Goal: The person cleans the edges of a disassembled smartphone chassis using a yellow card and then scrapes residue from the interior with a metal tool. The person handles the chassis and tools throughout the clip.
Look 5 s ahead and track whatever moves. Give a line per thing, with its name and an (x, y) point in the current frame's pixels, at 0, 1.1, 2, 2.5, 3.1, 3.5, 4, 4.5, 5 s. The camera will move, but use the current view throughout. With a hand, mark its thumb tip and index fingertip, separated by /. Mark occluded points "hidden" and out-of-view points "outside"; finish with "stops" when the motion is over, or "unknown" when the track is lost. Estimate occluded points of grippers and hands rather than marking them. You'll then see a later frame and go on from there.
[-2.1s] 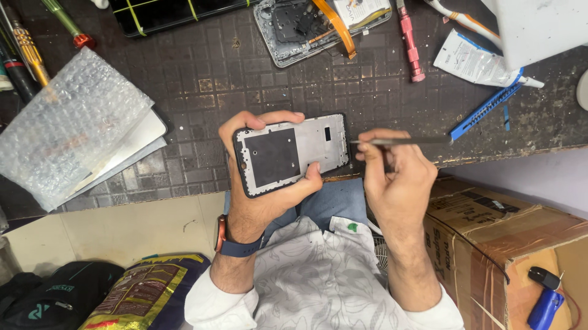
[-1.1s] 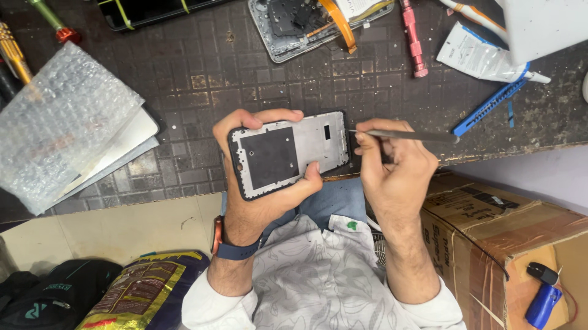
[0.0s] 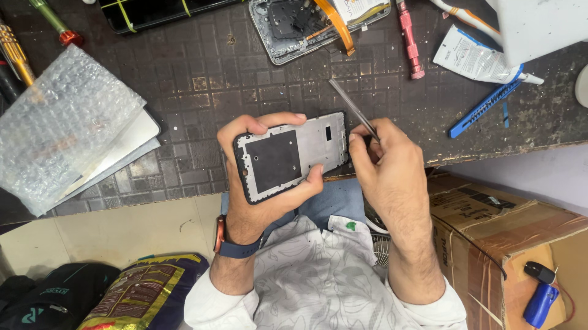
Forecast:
metal tweezers: (356, 113) (349, 98) (418, 93) (418, 124) (404, 126) (405, 126) (401, 133) (402, 123) (403, 109)
right hand: (355, 138)/(361, 133) (352, 137)/(361, 138) (414, 117)/(390, 120) (378, 125)/(383, 117) (368, 127)/(373, 125) (369, 126)/(375, 125) (364, 125)/(367, 123) (366, 120)/(370, 120) (364, 119)/(367, 116)

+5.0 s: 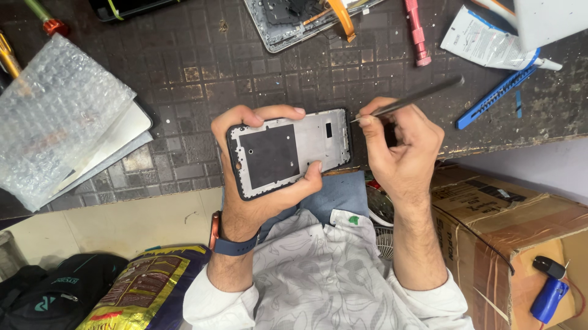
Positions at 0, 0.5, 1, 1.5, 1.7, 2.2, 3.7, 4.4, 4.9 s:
metal tweezers: (408, 100) (410, 98) (359, 94) (347, 97) (372, 92) (367, 93) (370, 97) (390, 95) (430, 131)
left hand: (317, 162)/(260, 126) (321, 165)/(263, 128) (322, 168)/(264, 141) (324, 167)/(265, 138) (324, 167)/(265, 135) (324, 167)/(265, 137) (326, 171)/(263, 138) (325, 172)/(262, 129) (325, 173)/(260, 126)
right hand: (366, 111)/(369, 108) (389, 115)/(383, 115) (358, 112)/(366, 113) (362, 115)/(363, 110) (376, 112)/(375, 111) (360, 116)/(362, 111) (357, 114)/(360, 114) (364, 119)/(368, 121) (422, 129)/(419, 136)

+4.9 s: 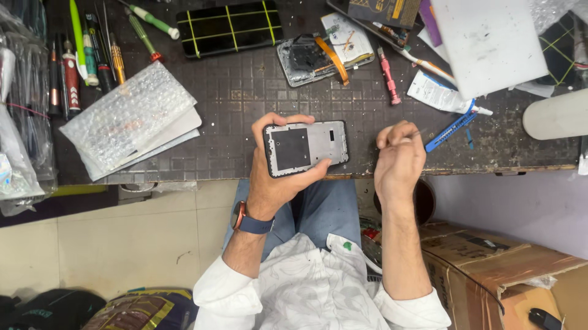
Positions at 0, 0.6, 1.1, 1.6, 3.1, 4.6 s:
smartphone chassis with silver plate and black pad: (306, 148) (308, 138) (321, 132) (322, 121) (322, 120) (333, 127)
metal tweezers: (404, 139) (437, 120) (409, 125) (414, 143) (403, 147) (418, 120)
left hand: (327, 161)/(282, 120) (309, 140)/(280, 108) (308, 130)/(285, 108) (310, 127)/(296, 105) (311, 123)/(299, 103) (342, 116)/(326, 129)
right hand: (398, 138)/(396, 142) (418, 130)/(403, 130) (395, 125)/(403, 111) (393, 138)/(402, 134) (383, 139)/(389, 137) (395, 117)/(401, 114)

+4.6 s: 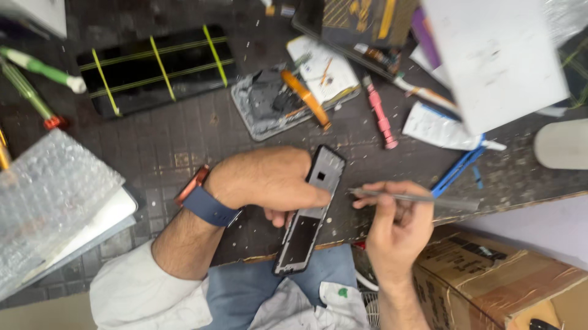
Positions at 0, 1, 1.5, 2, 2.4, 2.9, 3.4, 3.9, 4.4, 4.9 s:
smartphone chassis with silver plate and black pad: (311, 209) (288, 220) (283, 218) (286, 218) (286, 216) (286, 215) (287, 214) (279, 208) (280, 211) (279, 216)
metal tweezers: (413, 198) (386, 181) (396, 186) (399, 188) (402, 185) (402, 186) (406, 190) (410, 199) (430, 205) (404, 209)
left hand: (321, 197)/(302, 209) (305, 222)/(284, 212) (303, 221)/(278, 212) (307, 222)/(284, 212) (306, 221)/(282, 212) (308, 220)/(282, 210) (306, 224)/(282, 215) (309, 202)/(312, 190) (314, 204)/(322, 185) (316, 203)/(324, 185)
right hand: (386, 192)/(392, 186) (361, 189)/(360, 185) (369, 188)/(370, 187) (371, 187)/(374, 185) (373, 185)/(376, 183) (372, 186)/(375, 184) (375, 188)/(380, 182) (384, 194)/(384, 192) (403, 197)/(410, 188) (384, 202)/(381, 200)

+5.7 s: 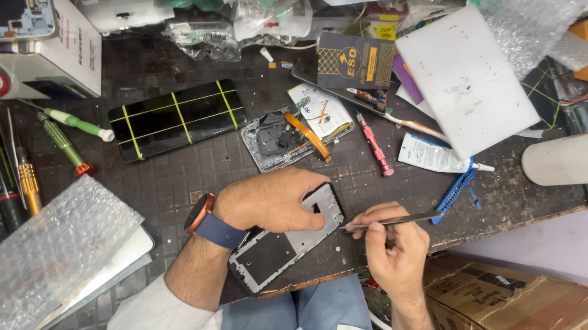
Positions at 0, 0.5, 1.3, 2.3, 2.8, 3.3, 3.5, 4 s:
smartphone chassis with silver plate and black pad: (287, 238) (287, 238) (289, 238) (288, 241) (305, 237) (312, 236) (305, 237) (310, 235)
metal tweezers: (391, 221) (387, 228) (375, 244) (374, 246) (424, 249) (422, 246) (421, 255) (406, 278)
left hand: (322, 222)/(327, 206) (320, 222)/(328, 205) (320, 224)/(325, 208) (322, 227)/(328, 209) (323, 208)/(322, 196) (323, 203)/(322, 169) (316, 205)/(309, 168) (315, 195)/(309, 177)
right hand: (374, 219)/(368, 218) (372, 225)/(366, 225) (356, 240)/(352, 238) (355, 244)/(350, 243) (398, 242)/(404, 228) (395, 238)/(405, 228) (393, 244)/(405, 231) (375, 257)/(382, 250)

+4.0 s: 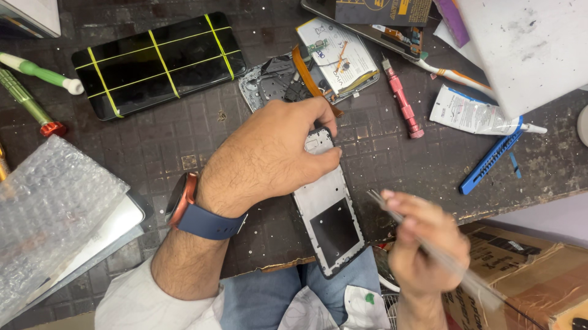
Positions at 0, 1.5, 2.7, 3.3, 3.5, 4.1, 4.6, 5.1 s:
metal tweezers: (435, 251) (411, 295) (417, 262) (422, 256) (418, 234) (418, 238) (412, 229) (407, 225)
right hand: (399, 227)/(408, 219) (393, 250)/(389, 257) (386, 232)/(385, 233) (391, 238)/(386, 236) (382, 222)/(381, 220) (382, 225)/(379, 222) (371, 209)/(374, 211) (366, 201)/(368, 202)

